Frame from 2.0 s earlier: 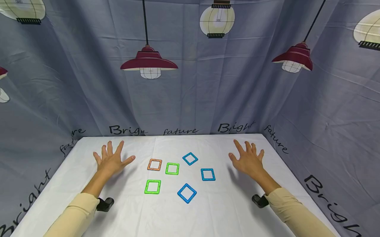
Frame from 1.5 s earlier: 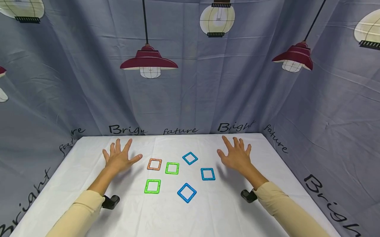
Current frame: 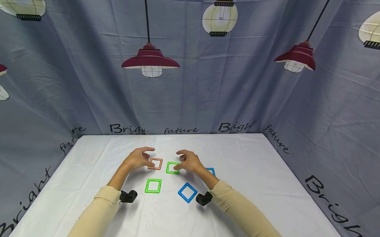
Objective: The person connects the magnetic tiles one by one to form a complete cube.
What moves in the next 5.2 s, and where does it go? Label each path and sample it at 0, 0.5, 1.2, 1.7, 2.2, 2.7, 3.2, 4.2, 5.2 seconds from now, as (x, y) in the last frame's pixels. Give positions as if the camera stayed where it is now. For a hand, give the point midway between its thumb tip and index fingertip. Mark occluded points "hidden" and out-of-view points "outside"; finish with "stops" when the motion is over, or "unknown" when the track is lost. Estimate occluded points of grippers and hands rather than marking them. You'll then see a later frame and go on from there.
orange square magnetic tile with blue back: (155, 164) (156, 164) (156, 165) (158, 166) (159, 165) (162, 163) stops
blue square magnetic tile: (192, 157) (192, 157) (192, 157) (192, 157) (192, 157) (192, 157) (192, 157) (189, 158) (183, 155)
left hand: (159, 158) (158, 163) (159, 166) (161, 167) (162, 166) (164, 160) (168, 159) stops
right hand: (180, 161) (179, 168) (178, 168) (177, 168) (179, 168) (179, 168) (179, 168) (192, 154) (191, 156)

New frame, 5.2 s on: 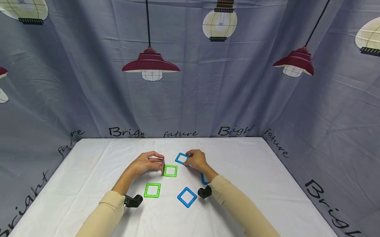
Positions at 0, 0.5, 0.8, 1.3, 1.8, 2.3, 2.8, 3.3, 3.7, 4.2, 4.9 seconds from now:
blue square magnetic tile: (182, 159) (176, 159) (173, 159) stops
right hand: (190, 159) (184, 158) (182, 159) (181, 159) (181, 159) (181, 158) (182, 156) (181, 158) (181, 158) (182, 157) (198, 158)

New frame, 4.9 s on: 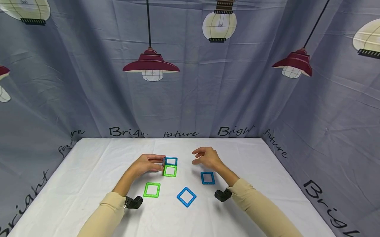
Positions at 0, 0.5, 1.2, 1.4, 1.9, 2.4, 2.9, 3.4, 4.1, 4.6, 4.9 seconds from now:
blue square magnetic tile: (208, 178) (208, 178) (207, 178) (207, 178) (206, 176) (192, 173) (185, 172) stops
right hand: (197, 158) (208, 165) (213, 176) (214, 179) (211, 177) (198, 174) (192, 173) (190, 172) (191, 173) (191, 172) (190, 169)

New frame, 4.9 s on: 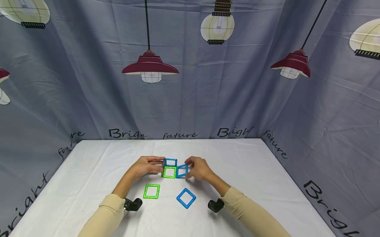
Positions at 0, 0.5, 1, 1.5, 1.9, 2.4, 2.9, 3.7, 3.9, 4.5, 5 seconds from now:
orange square magnetic tile with blue back: (163, 168) (163, 168) (163, 167) (163, 168) (163, 168) (168, 174) stops
blue square magnetic tile: (170, 163) (170, 163) (170, 163) (170, 163) (170, 162) (167, 165) (166, 169) stops
blue square magnetic tile: (182, 171) (179, 169) (177, 168) (177, 168) (178, 167) (176, 163) stops
right hand: (190, 170) (185, 166) (181, 166) (181, 166) (182, 167) (185, 163) (183, 160) (186, 162) (188, 165) (177, 182) (164, 192)

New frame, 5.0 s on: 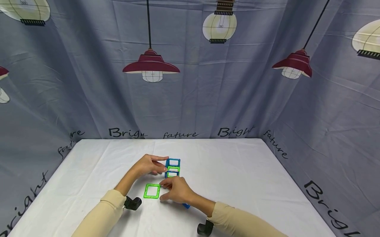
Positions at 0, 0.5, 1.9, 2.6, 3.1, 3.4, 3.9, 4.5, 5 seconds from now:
green square magnetic tile: (152, 191) (152, 191) (168, 188) (189, 174) (186, 172) (186, 173) (186, 173) (184, 170) (182, 169)
right hand: (164, 192) (162, 193) (177, 188) (198, 175) (196, 173) (195, 173) (195, 174) (190, 168) (186, 166)

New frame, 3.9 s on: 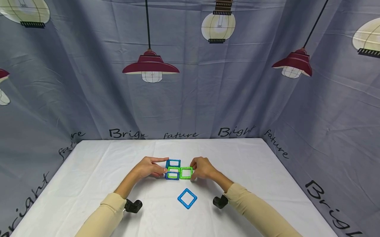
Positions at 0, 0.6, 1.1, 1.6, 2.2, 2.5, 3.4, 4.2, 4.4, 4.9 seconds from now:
blue square magnetic tile: (187, 199) (187, 199) (187, 199) (187, 199) (187, 199) (187, 199) (183, 192) (179, 164) (176, 163) (173, 165)
right hand: (195, 174) (190, 168) (186, 166) (185, 166) (192, 189) (193, 195) (192, 191) (187, 166) (185, 165) (182, 166)

